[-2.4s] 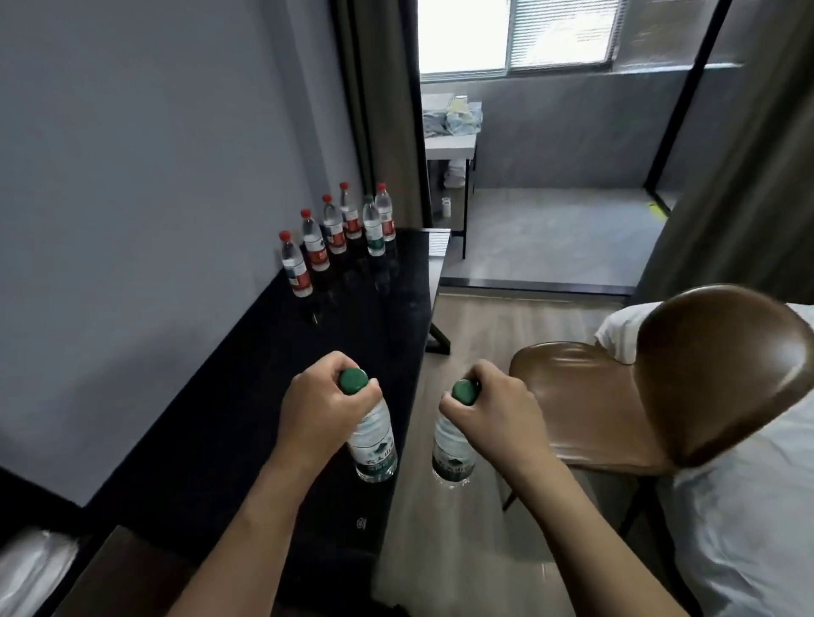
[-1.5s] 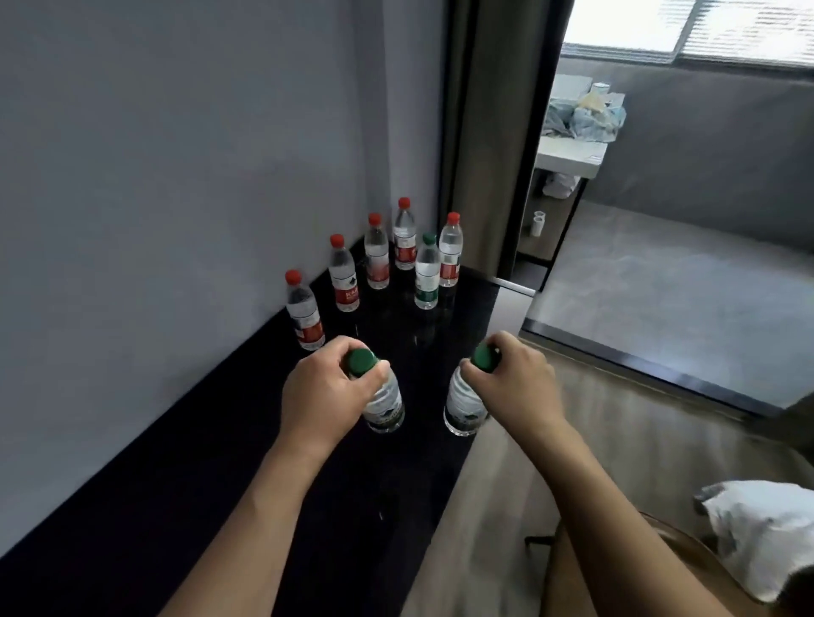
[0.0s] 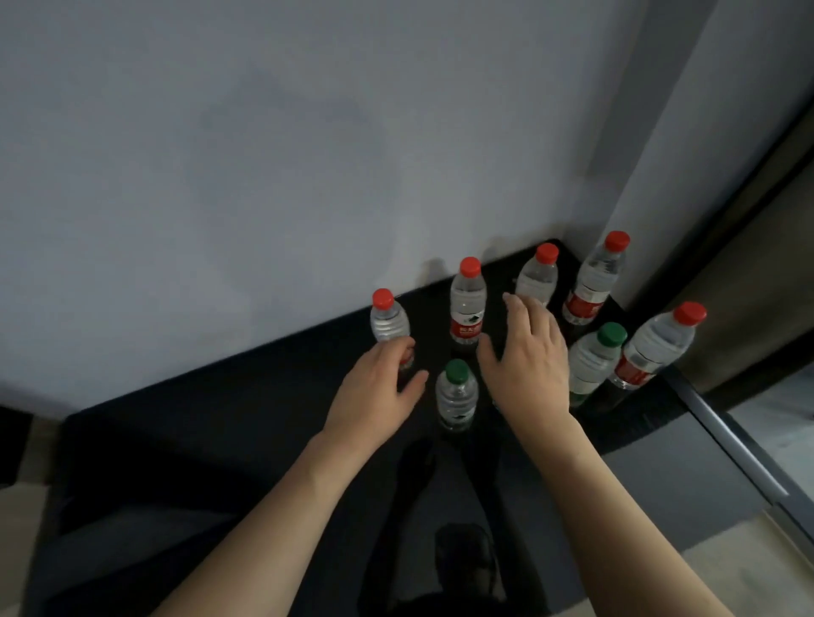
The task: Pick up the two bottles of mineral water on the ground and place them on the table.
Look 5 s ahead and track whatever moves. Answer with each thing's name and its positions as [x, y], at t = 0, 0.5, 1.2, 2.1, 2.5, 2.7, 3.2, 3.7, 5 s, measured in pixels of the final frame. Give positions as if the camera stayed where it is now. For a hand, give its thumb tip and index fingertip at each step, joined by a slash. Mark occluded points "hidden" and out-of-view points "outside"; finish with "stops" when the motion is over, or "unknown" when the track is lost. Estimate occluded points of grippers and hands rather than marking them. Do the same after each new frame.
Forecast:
left hand: [427, 376]/[416, 339] [117, 482]/[100, 446] outside unknown
right hand: [485, 337]/[513, 295] [210, 433]/[208, 371] outside outside outside unknown

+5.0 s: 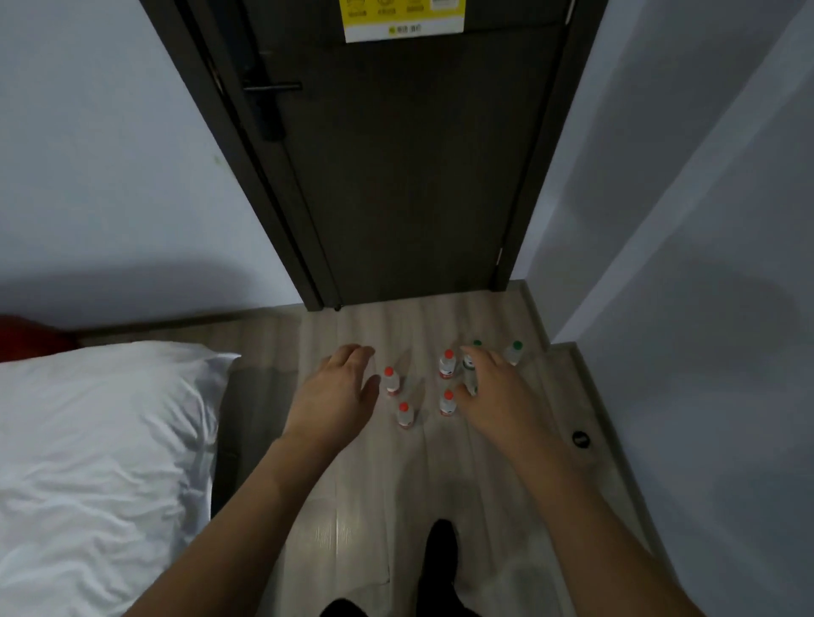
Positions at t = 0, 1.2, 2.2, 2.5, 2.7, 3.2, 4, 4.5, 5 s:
red-capped water bottle: [404, 413] [409, 381] [479, 301] [568, 326] [651, 382] outside hidden hidden hidden
red-capped water bottle: [448, 402] [443, 383] [551, 344] [627, 387] [707, 472] outside hidden hidden hidden
left hand: [378, 373]/[372, 344] [413, 374]/[407, 367] [504, 256]/[486, 248] [612, 292]/[595, 276] [723, 359]/[698, 336] outside unknown
right hand: [455, 379]/[464, 344] [442, 368]/[450, 366] [569, 294]/[589, 298] [681, 339]/[710, 355] [800, 442]/outside unknown

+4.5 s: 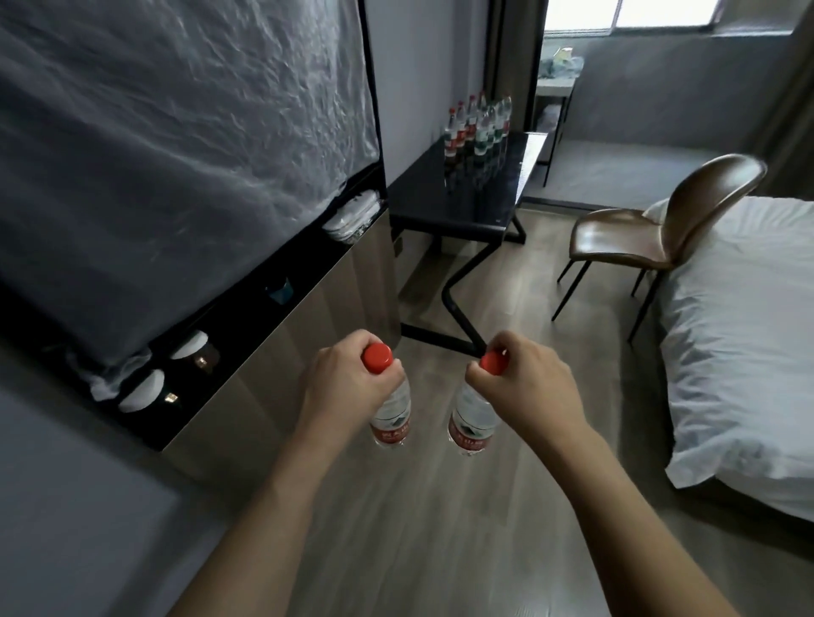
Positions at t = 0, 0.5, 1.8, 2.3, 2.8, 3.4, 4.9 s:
red-capped water bottle: [388, 401] [493, 241] [551, 112] [551, 88] [514, 85] [466, 103] [459, 103]
red-capped water bottle: [474, 410] [539, 277] [573, 142] [567, 119] [525, 106] [470, 108] [469, 94]
left hand: [398, 360]/[381, 360] [485, 237]/[474, 236] [546, 121]/[540, 122] [543, 98]/[539, 98] [507, 95]/[504, 96] [457, 108]/[454, 109] [449, 123]/[439, 126]
right hand: [472, 362]/[486, 356] [540, 240]/[550, 242] [573, 120]/[579, 121] [564, 103]/[569, 103] [521, 97]/[524, 96] [463, 109]/[464, 108] [451, 113]/[439, 105]

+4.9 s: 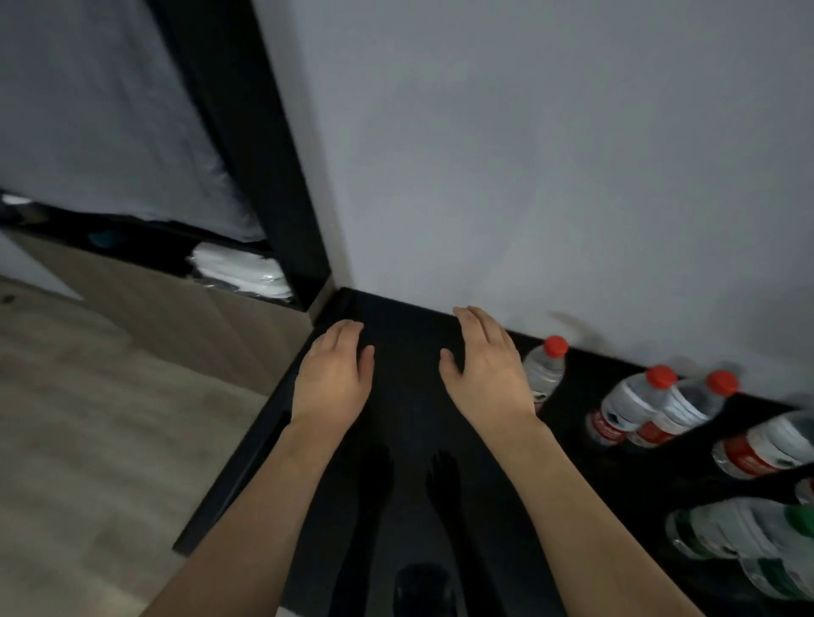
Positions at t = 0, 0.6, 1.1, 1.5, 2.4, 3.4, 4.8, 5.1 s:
left hand: [369, 348]/[357, 324] outside outside outside outside outside outside outside
right hand: [444, 350]/[460, 305] outside outside outside outside outside outside outside

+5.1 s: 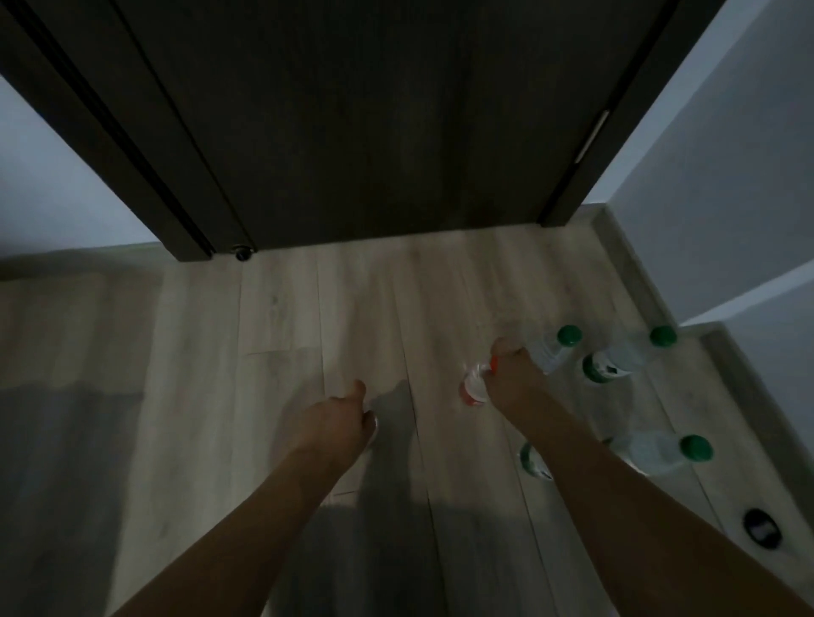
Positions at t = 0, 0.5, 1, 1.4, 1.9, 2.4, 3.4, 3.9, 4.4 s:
red-capped water bottle: [370, 426] [273, 112] hidden hidden hidden hidden hidden hidden hidden
red-capped water bottle: [478, 382] [707, 262] hidden hidden hidden hidden hidden hidden hidden

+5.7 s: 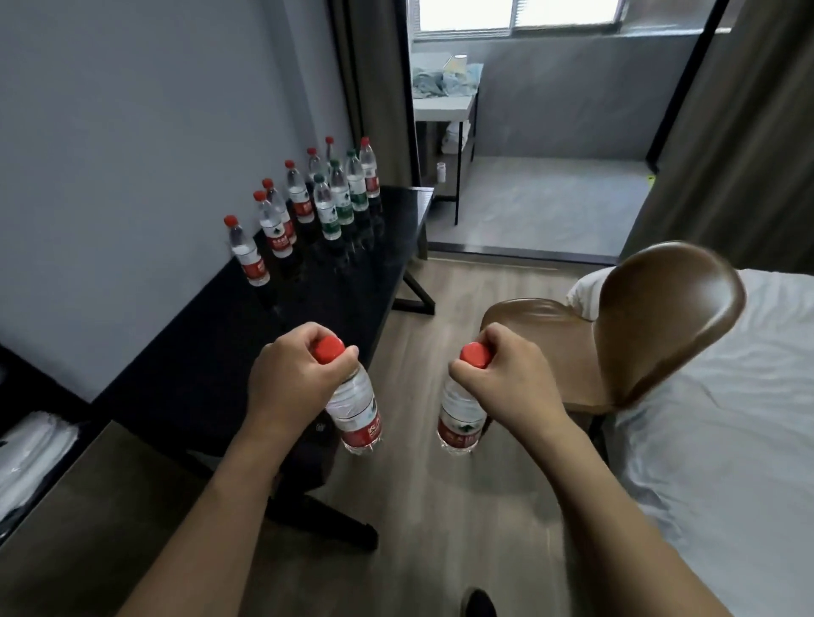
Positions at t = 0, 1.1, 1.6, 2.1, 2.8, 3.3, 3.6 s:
red-capped water bottle: [351, 401] [303, 248] [291, 248] [289, 251] [285, 251] [285, 251] hidden
red-capped water bottle: [463, 405] [355, 276] [320, 280] [315, 279] [317, 264] [317, 264] hidden
left hand: [353, 349]/[337, 356] [297, 204]/[288, 209] [289, 217]/[283, 216] [286, 220]/[273, 214] [204, 257]/[179, 260] [162, 394]/[125, 407] [156, 534]/[106, 571]
right hand: [457, 365]/[479, 364] [328, 198]/[335, 194] [301, 206]/[305, 203] [295, 201]/[298, 199] [230, 229]/[213, 216] [197, 321]/[161, 312] [189, 416]/[137, 413]

